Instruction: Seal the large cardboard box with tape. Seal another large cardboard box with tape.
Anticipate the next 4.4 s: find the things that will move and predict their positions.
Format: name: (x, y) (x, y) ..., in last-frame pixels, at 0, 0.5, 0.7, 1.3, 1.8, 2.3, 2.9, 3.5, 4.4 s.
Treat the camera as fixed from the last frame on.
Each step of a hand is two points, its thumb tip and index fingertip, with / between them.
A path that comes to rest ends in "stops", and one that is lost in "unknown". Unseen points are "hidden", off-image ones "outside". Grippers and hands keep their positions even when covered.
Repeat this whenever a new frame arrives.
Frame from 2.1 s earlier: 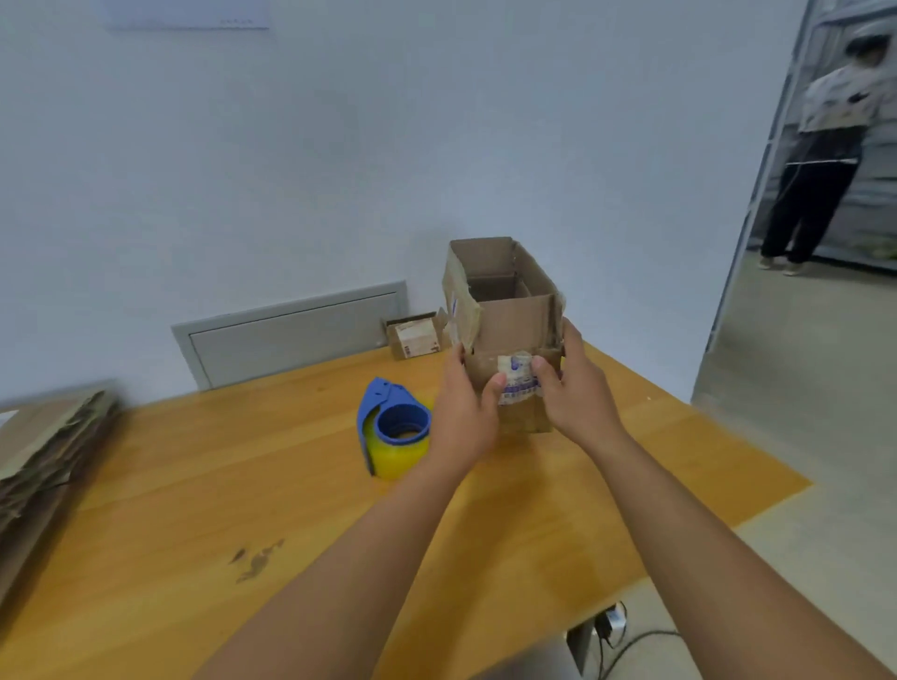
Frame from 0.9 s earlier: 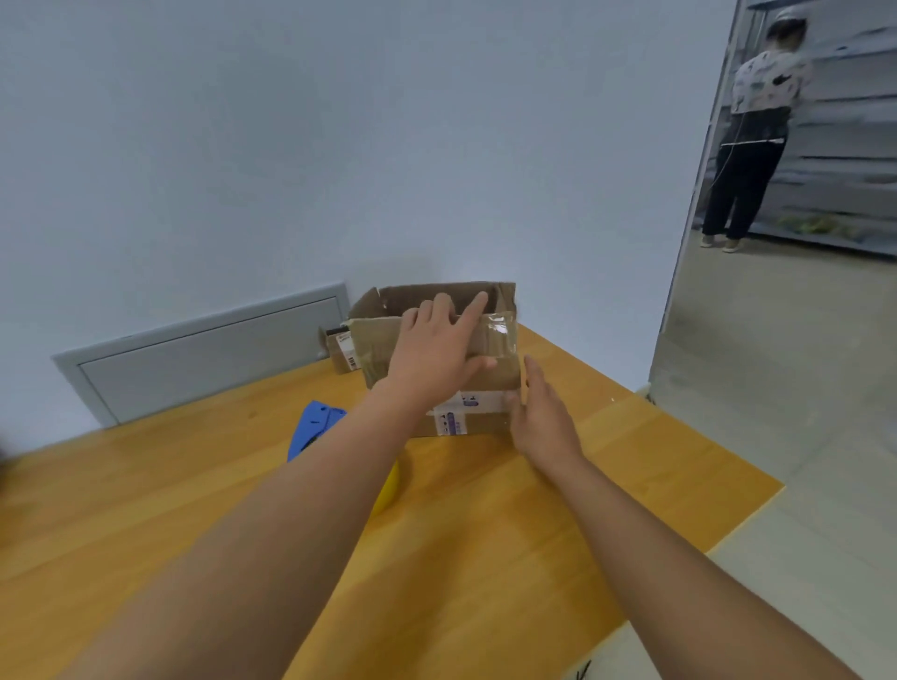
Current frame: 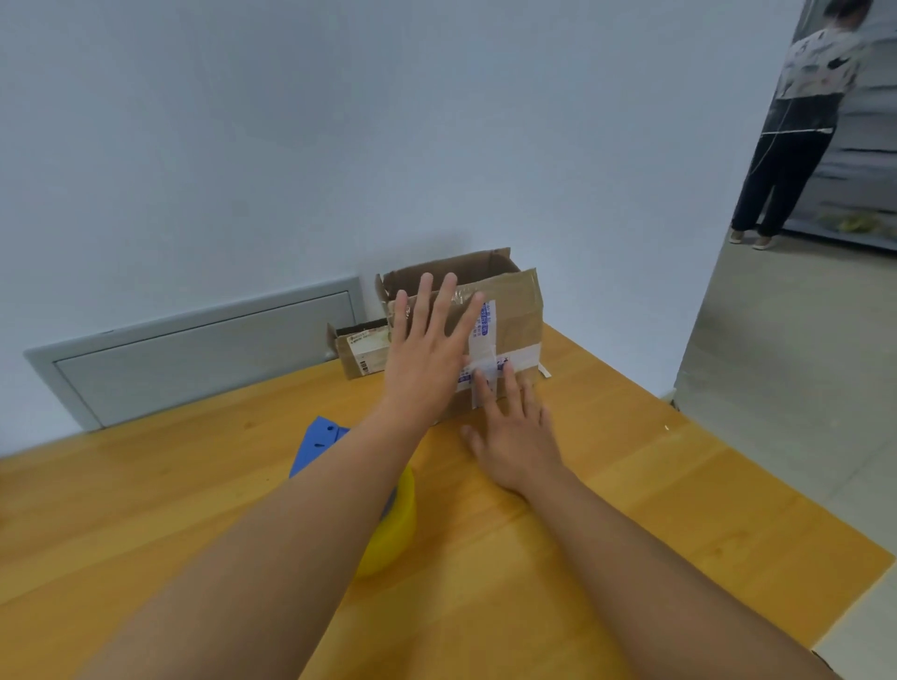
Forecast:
open cardboard box with white printed tape: (462, 334) (466, 320) (442, 336) stops
plain brown cardboard box: outside outside outside outside outside outside outside (21, 484) (83, 485)
left hand: (470, 355)/(473, 287) (469, 347)/(474, 281) (415, 357)/(422, 291) outside outside outside outside outside outside
right hand: (462, 421)/(480, 366) (462, 408)/(485, 357) (460, 414)/(488, 359) (63, 551)/(100, 442) outside outside outside/(105, 480) outside/(185, 339) (14, 488)/(83, 411)

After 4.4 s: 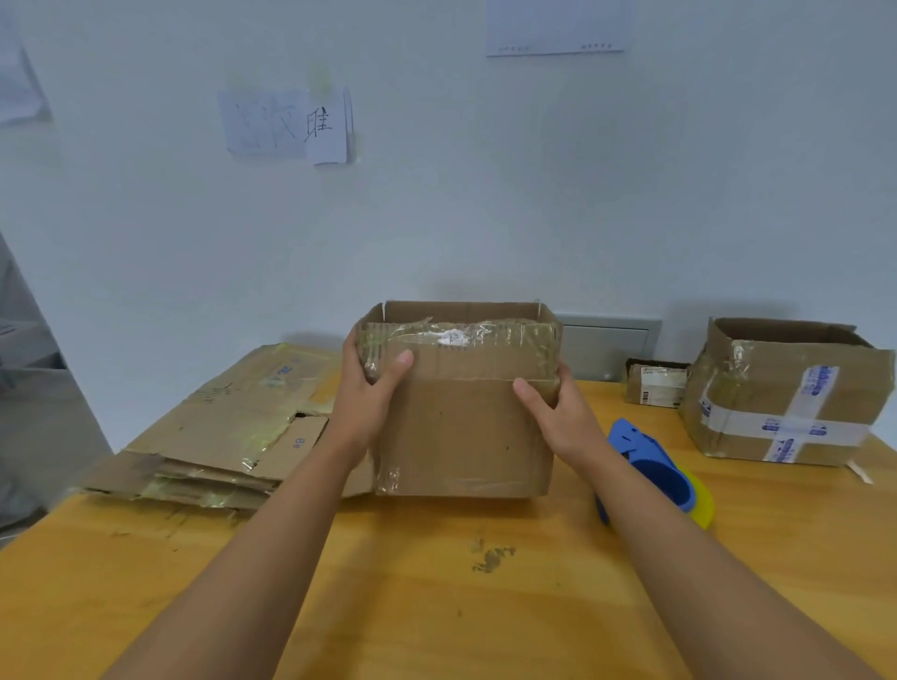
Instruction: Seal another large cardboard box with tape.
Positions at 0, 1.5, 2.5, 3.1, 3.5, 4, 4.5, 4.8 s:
plain brown cardboard box: (460, 400) (465, 423) (462, 432) (463, 442) (466, 442) (462, 440) (460, 436) (504, 434)
left hand: (410, 351)/(370, 319) (385, 368)/(402, 391) (425, 383)/(410, 306) (455, 430)/(418, 376) (466, 440)/(446, 375) (469, 443)/(463, 379) (471, 443)/(475, 375) (520, 439)/(527, 378)
right hand: (513, 380)/(531, 354) (569, 380)/(532, 374) (521, 407)/(520, 389) (522, 403)/(519, 370) (475, 411)/(482, 376) (507, 393)/(517, 363) (614, 477)/(620, 427) (701, 450)/(699, 417)

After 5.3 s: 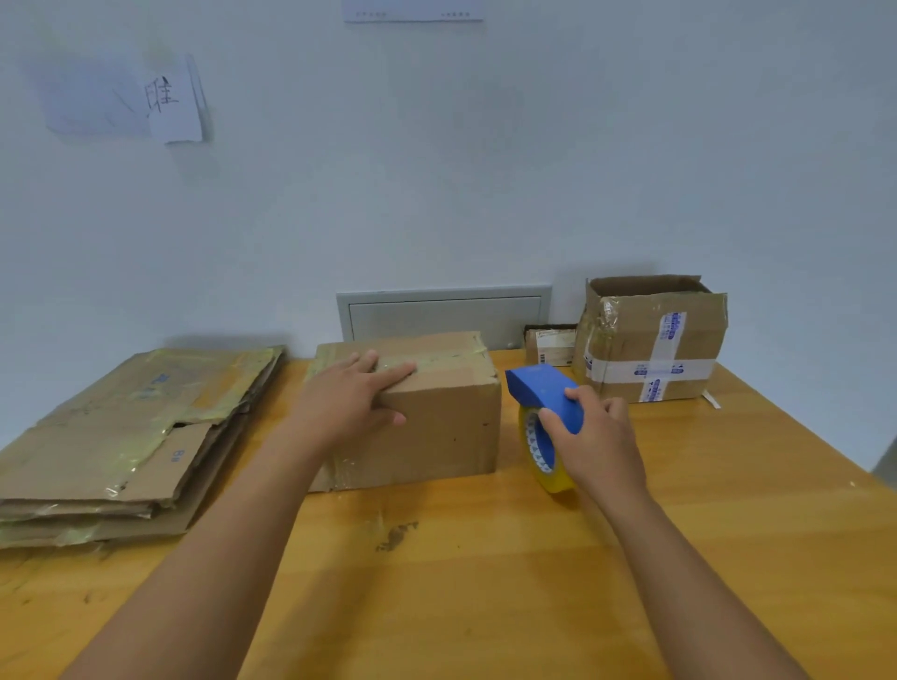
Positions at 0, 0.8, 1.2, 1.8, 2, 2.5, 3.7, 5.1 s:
blue tape dispenser with yellow roll: (549, 428) (524, 312) (439, 310) (409, 306) (417, 303) (410, 306) (391, 303) (395, 318)
left hand: (407, 409)/(414, 355) (408, 408)/(412, 352) (408, 409)/(412, 353) (405, 408)/(408, 357) (380, 363)/(391, 363) (356, 311)/(363, 326) (276, 347)/(278, 345) (314, 363)/(329, 354)
right hand: (544, 408)/(566, 392) (532, 293)/(561, 267) (453, 282)/(466, 265) (432, 275)/(432, 262) (447, 274)/(444, 260) (436, 278)/(435, 261) (404, 269)/(401, 256) (409, 283)/(408, 265)

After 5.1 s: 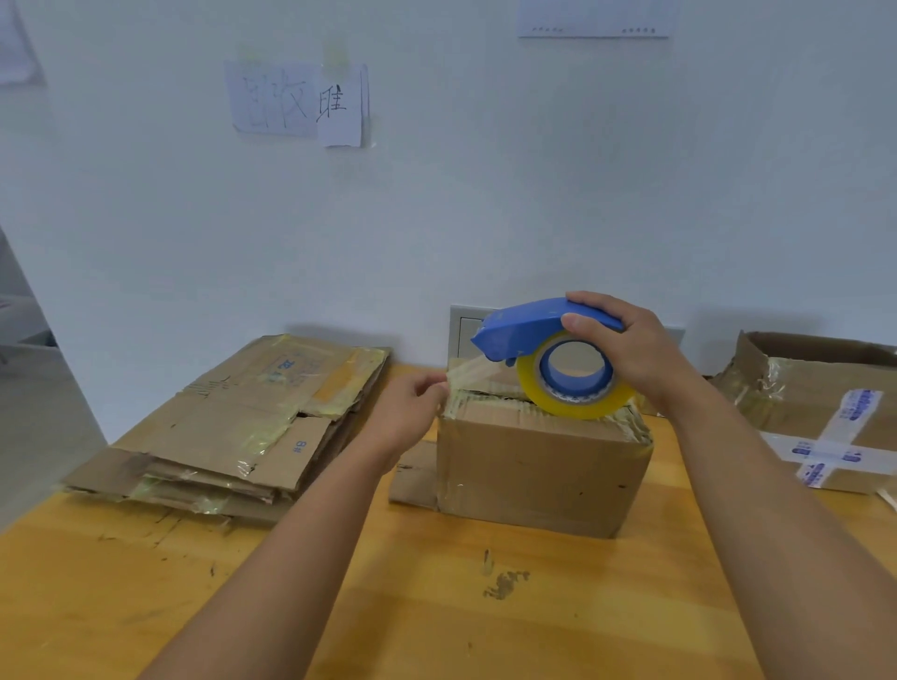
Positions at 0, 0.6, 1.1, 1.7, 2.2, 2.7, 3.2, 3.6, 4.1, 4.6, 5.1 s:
blue tape dispenser with yellow roll: (562, 356) (557, 354) (559, 356) (573, 359) (600, 368) (596, 369) (591, 370) (623, 368) (644, 376) (642, 376) (628, 374)
left hand: (445, 381)/(460, 374) (497, 426)/(459, 366) (507, 433)/(467, 353) (505, 432)/(477, 358) (503, 433)/(492, 374) (509, 426)/(497, 382) (546, 440)/(512, 374) (540, 432)/(515, 366) (540, 425)/(528, 377) (568, 443)/(538, 387) (573, 446)/(552, 384)
right hand: (566, 315)/(562, 294) (563, 311)/(560, 291) (572, 313)/(564, 296) (571, 315)/(563, 301) (600, 320)/(589, 303) (590, 321)/(584, 299) (589, 313)/(584, 301) (621, 313)/(608, 301) (648, 320)/(636, 305) (650, 320)/(641, 306) (627, 315)/(625, 304)

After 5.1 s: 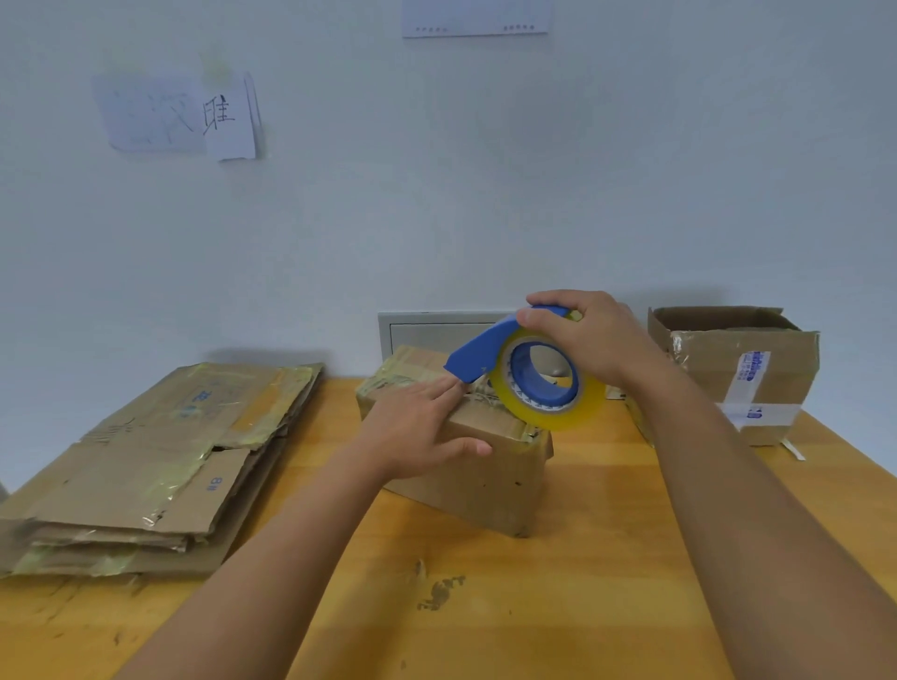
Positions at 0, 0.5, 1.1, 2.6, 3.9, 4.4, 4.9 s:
plain brown cardboard box: (457, 440) (458, 439) (458, 435) (461, 421) (459, 422) (464, 406) (465, 405)
blue tape dispenser with yellow roll: (533, 366) (585, 395) (585, 405) (612, 474) (627, 517) (578, 461) (569, 456)
left hand: (491, 443)/(471, 383) (487, 438)/(482, 381) (540, 454)/(512, 387) (514, 435)/(534, 389) (524, 414)/(539, 389) (477, 416)/(476, 385) (471, 443)/(470, 378)
right hand: (523, 308)/(525, 297) (592, 355)/(581, 328) (600, 366)/(596, 338) (627, 460)/(625, 424) (595, 463)/(608, 450) (572, 431)/(596, 410) (558, 441)/(589, 416)

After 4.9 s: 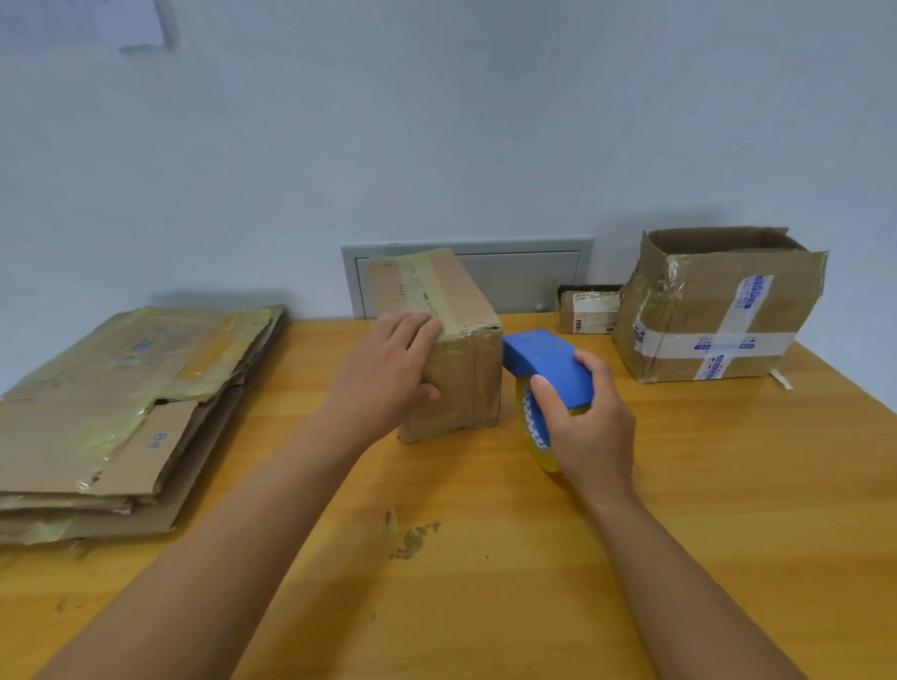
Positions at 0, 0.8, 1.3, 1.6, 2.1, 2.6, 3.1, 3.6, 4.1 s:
blue tape dispenser with yellow roll: (551, 395) (552, 397) (551, 395) (551, 396) (552, 396) (551, 397) (575, 358) (544, 329) (527, 323)
left hand: (444, 385)/(441, 313) (431, 379)/(439, 305) (460, 350)/(446, 317) (452, 358)/(444, 325) (440, 367)/(437, 335) (411, 353)/(425, 336) (418, 385)/(426, 337) (417, 395)/(428, 330) (402, 261)/(441, 308)
right hand: (539, 380)/(573, 352) (540, 385)/(577, 356) (539, 385)/(578, 355) (539, 387)/(576, 358) (540, 389)/(576, 359) (554, 374)/(580, 344) (604, 322)/(627, 296) (587, 278)/(588, 250) (586, 269)/(555, 253)

